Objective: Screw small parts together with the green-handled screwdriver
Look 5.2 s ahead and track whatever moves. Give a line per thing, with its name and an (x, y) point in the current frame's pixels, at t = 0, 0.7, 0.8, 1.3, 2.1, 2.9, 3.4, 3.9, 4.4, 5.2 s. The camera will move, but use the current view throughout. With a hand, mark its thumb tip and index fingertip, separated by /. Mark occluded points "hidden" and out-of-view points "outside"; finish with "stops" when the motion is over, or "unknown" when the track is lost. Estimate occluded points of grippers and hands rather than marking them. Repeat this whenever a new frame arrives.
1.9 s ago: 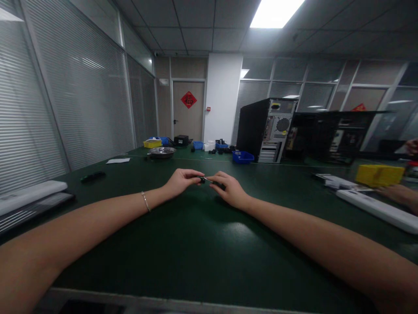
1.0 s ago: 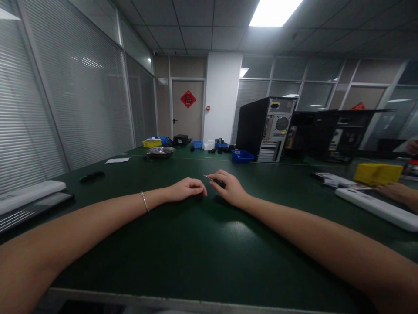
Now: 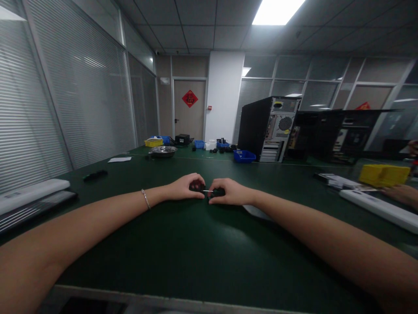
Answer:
green-handled screwdriver: (215, 192) (216, 189) (216, 186) (217, 182) (214, 185) (216, 182) stops
small black plastic housing: (197, 185) (201, 181) (201, 181) (204, 184) (202, 181) (180, 165) (200, 177) stops
small green circuit board: (208, 200) (207, 187) (207, 185) (207, 183) hidden hidden (202, 176) (202, 176) hidden hidden
left hand: (204, 198)/(207, 187) (204, 191)/(207, 179) (204, 190)/(207, 178) (209, 195)/(211, 182) (206, 180)/(209, 177) (181, 161)/(186, 163) (203, 180)/(206, 177) stops
right hand: (213, 204)/(209, 197) (212, 199)/(208, 194) (211, 194)/(209, 189) (210, 187)/(209, 181) (209, 190)/(206, 178) (211, 186)/(210, 180) (214, 184)/(207, 176) stops

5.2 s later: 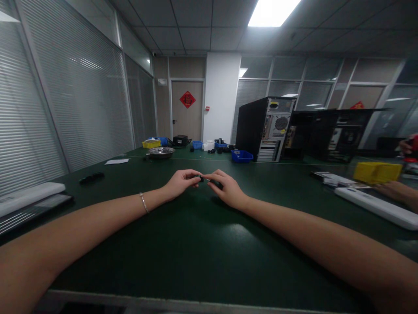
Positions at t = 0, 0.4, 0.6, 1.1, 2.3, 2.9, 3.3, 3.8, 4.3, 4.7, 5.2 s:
small black plastic housing: (199, 180) (197, 177) (195, 177) (195, 179) (200, 179) (200, 177) (198, 192) (195, 189) (193, 186) (198, 183) (201, 185)
small green circuit board: hidden hidden hidden (198, 178) hidden hidden hidden hidden hidden hidden (205, 184)
left hand: (201, 181)/(205, 177) (200, 181)/(202, 173) (199, 180)/(201, 173) (202, 184)/(204, 175) (200, 179)/(204, 174) (199, 176)/(203, 172) (204, 192)/(207, 196) (205, 198)/(206, 194) (200, 194)/(203, 184) (200, 192)/(204, 180) (203, 194)/(207, 181)
right hand: (211, 185)/(203, 176) (210, 186)/(204, 179) (210, 188)/(202, 182) (211, 185)/(205, 180) (212, 185)/(206, 180) (211, 183)/(206, 178) (213, 181)/(208, 177) (211, 184)/(207, 181) (207, 200)/(206, 193) (208, 199)/(205, 193) (208, 188)/(207, 183)

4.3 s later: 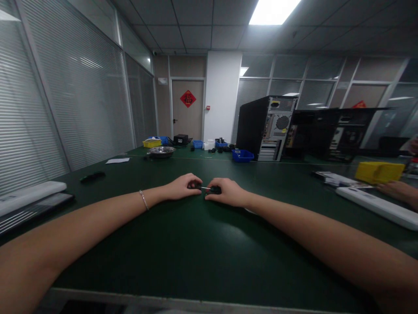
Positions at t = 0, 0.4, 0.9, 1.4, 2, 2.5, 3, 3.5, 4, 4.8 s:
green-handled screwdriver: (212, 189) (212, 189) (214, 182) (213, 183) (213, 184) (212, 186) (210, 189) (209, 190) (216, 178) (214, 181)
small black plastic housing: (194, 185) (199, 182) (201, 184) (202, 184) (201, 182) (156, 154) (142, 157) (148, 156) (199, 176) (199, 177)
small green circuit board: hidden hidden (206, 183) (205, 183) hidden hidden hidden hidden (199, 174) (200, 175)
left hand: (200, 193)/(204, 183) (200, 191)/(205, 179) (203, 193)/(208, 181) (205, 195)/(208, 181) (206, 182)/(209, 182) (159, 152)/(158, 152) (143, 154)/(144, 153) (149, 154)/(152, 153) (203, 179)/(206, 175) (201, 181)/(205, 177)
right hand: (208, 199)/(207, 192) (208, 198)/(205, 193) (209, 187)/(208, 182) (209, 189)/(206, 182) (208, 188)/(203, 178) (209, 191)/(203, 182) (207, 194)/(202, 189) (207, 195)/(201, 191) (213, 180)/(209, 171) (211, 185)/(205, 178)

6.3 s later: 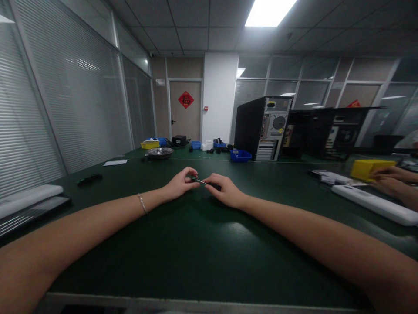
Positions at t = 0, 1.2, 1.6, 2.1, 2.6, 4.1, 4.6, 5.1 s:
small black plastic housing: (193, 179) (200, 180) (198, 177) (200, 180) (202, 181) (200, 178) (197, 185) (197, 188)
left hand: (200, 185)/(199, 176) (198, 181)/(200, 179) (197, 179)/(201, 174) (199, 181)/(202, 176) (200, 182)/(203, 177) (198, 176)/(201, 172) (201, 183)/(203, 181) (200, 185)/(201, 186)

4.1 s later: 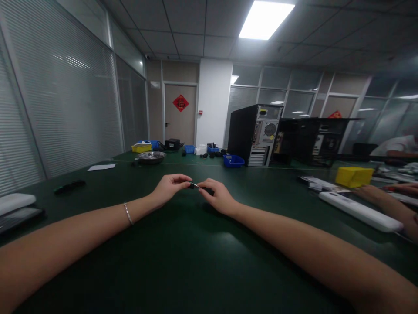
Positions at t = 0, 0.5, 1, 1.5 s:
green-handled screwdriver: (204, 188) (201, 194) (202, 197) (200, 192)
small black plastic housing: (191, 186) (188, 193) (188, 196) (185, 189)
left hand: (189, 184)/(192, 180) (192, 191)/(195, 189) (191, 194)/(192, 195) (189, 186)/(191, 185)
right hand: (201, 191)/(196, 188) (198, 197)/(194, 193) (198, 201)/(195, 195) (197, 195)/(192, 191)

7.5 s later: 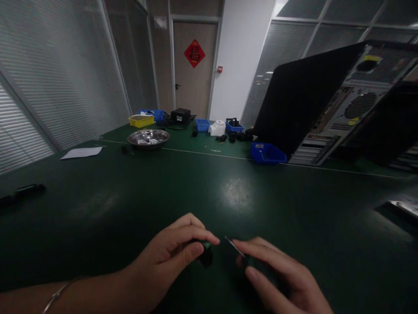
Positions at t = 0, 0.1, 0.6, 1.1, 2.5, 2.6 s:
green-handled screwdriver: hidden (248, 257) (247, 261) outside (294, 240) (292, 242)
small black plastic housing: (201, 253) (205, 283) (208, 302) outside (209, 286) (208, 285)
small green circuit board: (205, 245) (212, 278) (231, 311) stops
left hand: (204, 247)/(222, 249) (209, 264)/(228, 275) outside/(235, 300) outside/(225, 306) (211, 305)/(231, 271) (210, 304)/(231, 270)

